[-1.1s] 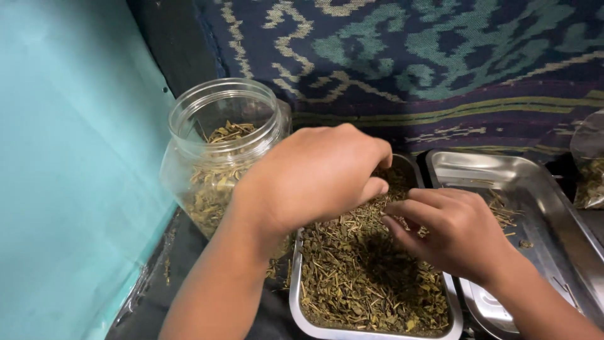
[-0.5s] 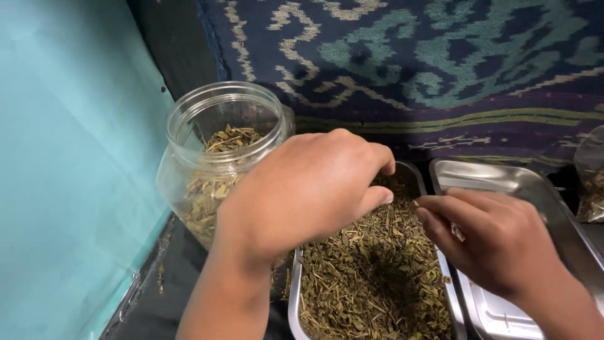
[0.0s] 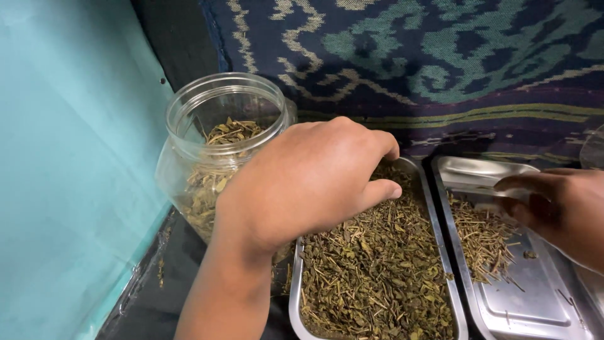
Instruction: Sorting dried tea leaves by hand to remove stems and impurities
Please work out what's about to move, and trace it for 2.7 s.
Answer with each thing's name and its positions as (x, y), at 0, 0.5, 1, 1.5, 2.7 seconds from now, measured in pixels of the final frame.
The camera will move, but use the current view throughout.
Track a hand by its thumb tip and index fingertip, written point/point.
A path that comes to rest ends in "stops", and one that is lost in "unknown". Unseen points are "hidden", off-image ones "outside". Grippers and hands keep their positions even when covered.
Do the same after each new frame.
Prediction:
dried tea stem with leaf: hidden hidden (406, 230) (421, 219) (418, 215)
left hand: (394, 190)/(383, 166) (399, 194)/(388, 168) (405, 199)/(398, 161) (403, 213)/(381, 222) (390, 204)/(378, 219)
right hand: (506, 208)/(499, 204) (400, 245)/(399, 230) (404, 237)/(407, 233) (413, 223)/(417, 214) (415, 219)/(419, 212)

